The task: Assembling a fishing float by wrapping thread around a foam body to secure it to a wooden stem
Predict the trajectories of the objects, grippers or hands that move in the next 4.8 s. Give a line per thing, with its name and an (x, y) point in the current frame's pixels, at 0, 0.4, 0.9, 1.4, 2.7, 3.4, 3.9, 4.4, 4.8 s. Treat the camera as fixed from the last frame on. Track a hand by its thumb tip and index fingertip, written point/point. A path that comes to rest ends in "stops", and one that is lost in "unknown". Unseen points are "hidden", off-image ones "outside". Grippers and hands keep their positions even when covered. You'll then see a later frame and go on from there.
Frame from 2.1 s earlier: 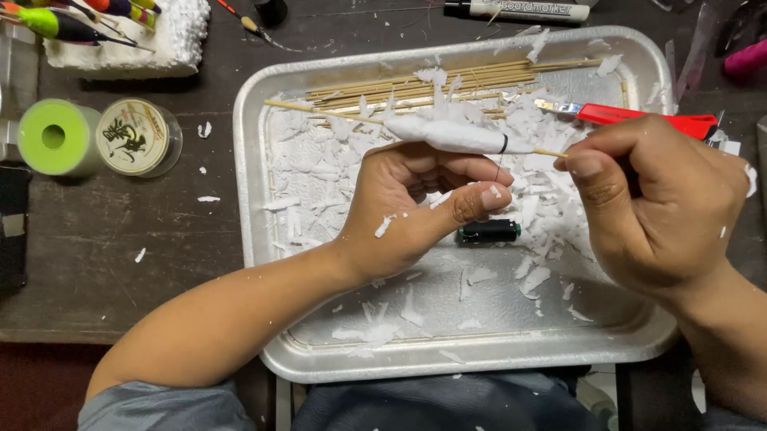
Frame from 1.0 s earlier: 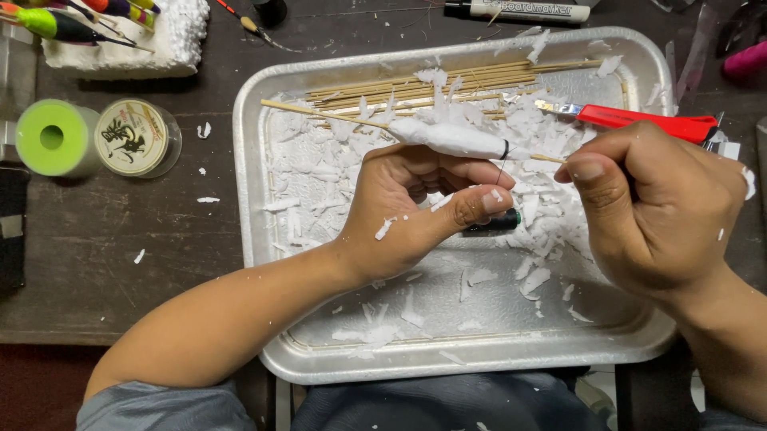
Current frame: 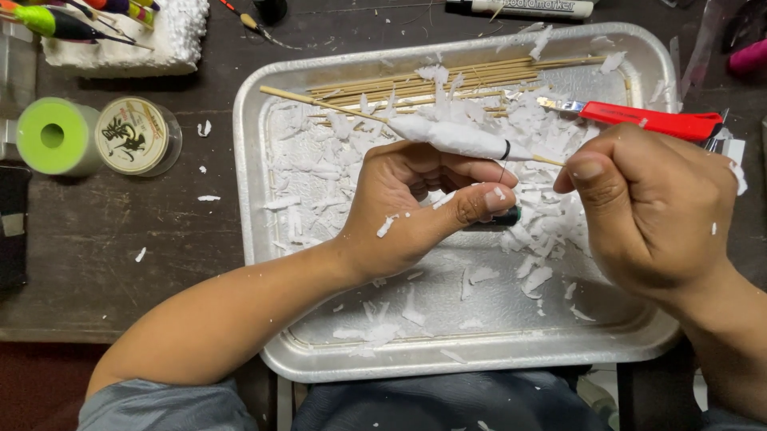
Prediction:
white foam float on wooden stem: (447, 136) (448, 141) (487, 180) (485, 118) (471, 116) (472, 119) (472, 121) (473, 120) (474, 126)
black thread spool: (495, 217) (495, 218) (489, 238) (482, 262) (496, 247) stops
left hand: (508, 196)/(506, 185) (508, 197)/(505, 177) (565, 294)/(561, 246) (557, 206)/(560, 187) (542, 196)/(541, 181) (546, 200)/(546, 184) (543, 197)/(543, 182) (544, 200)/(544, 184) (542, 201)/(537, 175)
right hand: (586, 155)/(567, 184) (579, 165)/(581, 160) (634, 220)/(626, 243) (655, 155)/(653, 140) (625, 130)/(617, 132) (630, 133)/(615, 141) (633, 132)/(611, 151) (635, 134)/(611, 158) (637, 133)/(612, 166)

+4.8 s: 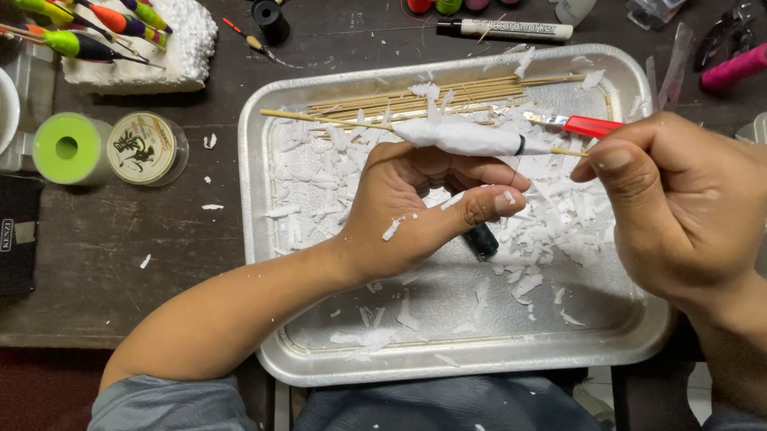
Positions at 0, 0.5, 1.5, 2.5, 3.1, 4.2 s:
right hand: (603, 141)/(586, 172) (600, 146)/(577, 183) (587, 139)/(575, 150) (590, 156)/(593, 146) (591, 142)/(605, 138) (598, 152)/(604, 148)

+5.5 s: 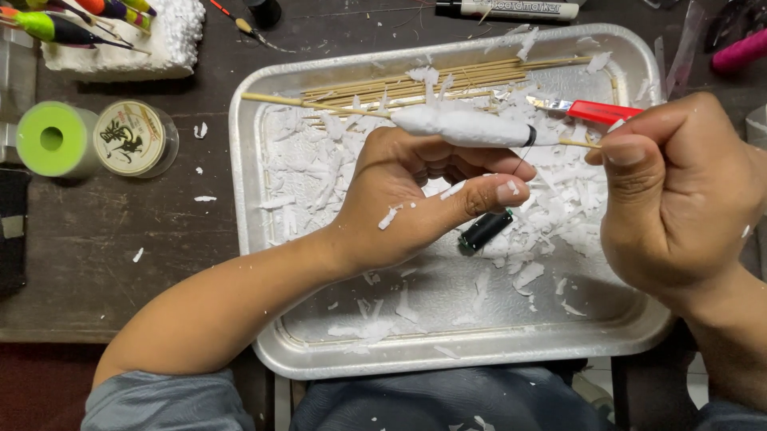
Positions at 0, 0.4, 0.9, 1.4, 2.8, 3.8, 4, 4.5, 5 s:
left hand: (521, 193)/(521, 174) (520, 195)/(520, 170) (523, 193)/(524, 172) (523, 192)/(522, 180) (501, 158)/(511, 118) (514, 172)/(516, 165) (510, 179)/(520, 169) (511, 175)/(515, 158) (512, 175)/(514, 159)
right hand: (622, 138)/(609, 153) (626, 135)/(607, 158) (633, 121)/(605, 173) (608, 123)/(582, 157) (597, 144)/(610, 136) (597, 140)/(595, 145) (598, 138)/(601, 146) (601, 137)/(595, 151) (608, 134)/(587, 163)

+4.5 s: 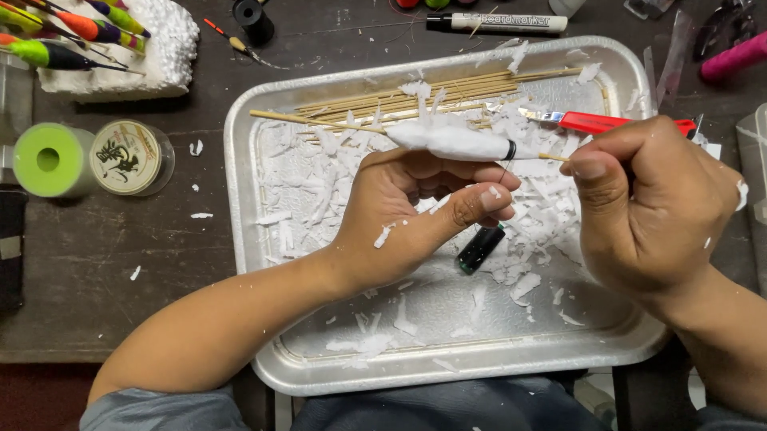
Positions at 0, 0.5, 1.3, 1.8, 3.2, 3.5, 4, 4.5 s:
left hand: (501, 195)/(506, 176) (503, 195)/(505, 177) (502, 191)/(506, 171) (500, 195)/(504, 170) (506, 200)/(513, 192) stops
right hand: (590, 152)/(586, 165) (597, 150)/(578, 177) (591, 136)/(571, 186) (571, 143)/(563, 163) (594, 147)/(577, 168) (589, 149)/(573, 175) (584, 151)/(565, 185) (595, 159)/(588, 166)

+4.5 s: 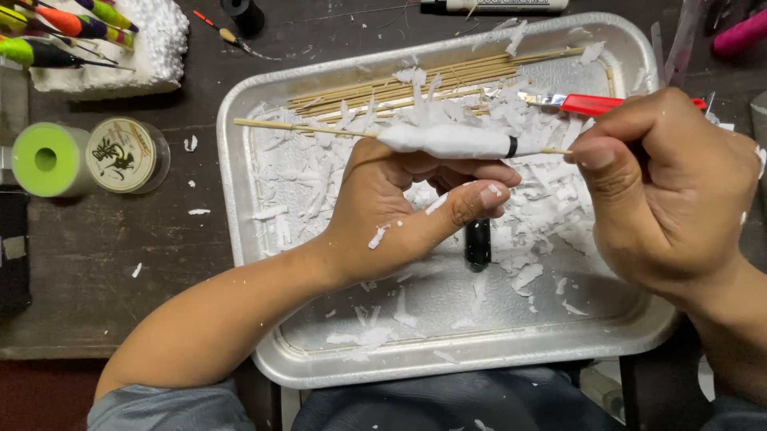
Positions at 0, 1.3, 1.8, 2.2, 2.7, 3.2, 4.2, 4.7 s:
white foam float on wooden stem: (446, 140) (443, 119) (440, 122) (441, 124) (445, 116) (444, 124) stops
black thread spool: (478, 242) (478, 242) (478, 242) (478, 242) (478, 242) (497, 243) (501, 255) (503, 314)
right hand: (593, 142)/(587, 149) (563, 150)/(578, 151) (567, 136)/(577, 138) (577, 138)/(575, 140) (582, 136)/(568, 149) (586, 139)/(565, 166) (582, 128)/(566, 165) (581, 129)/(566, 167)

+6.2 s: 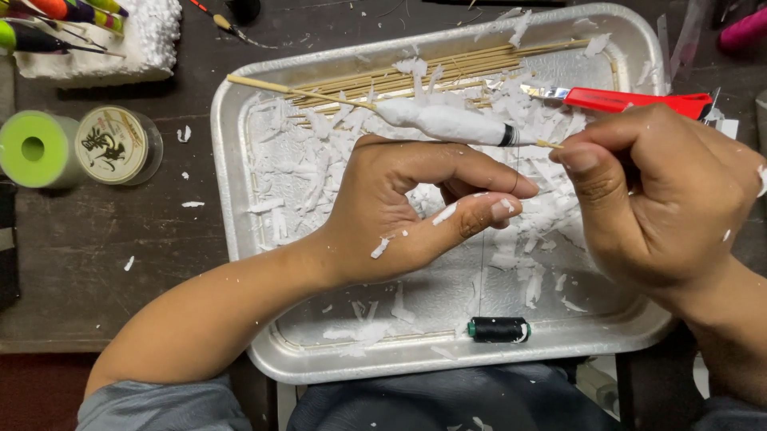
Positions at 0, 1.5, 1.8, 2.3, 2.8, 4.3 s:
white foam float on wooden stem: (442, 121) (451, 107) (453, 119) (452, 121) (443, 118) (447, 129)
right hand: (578, 141)/(576, 153) (589, 125)/(576, 144) (599, 123)/(575, 161) (592, 122)/(568, 163) (581, 125)/(579, 120) (580, 142)/(592, 145)

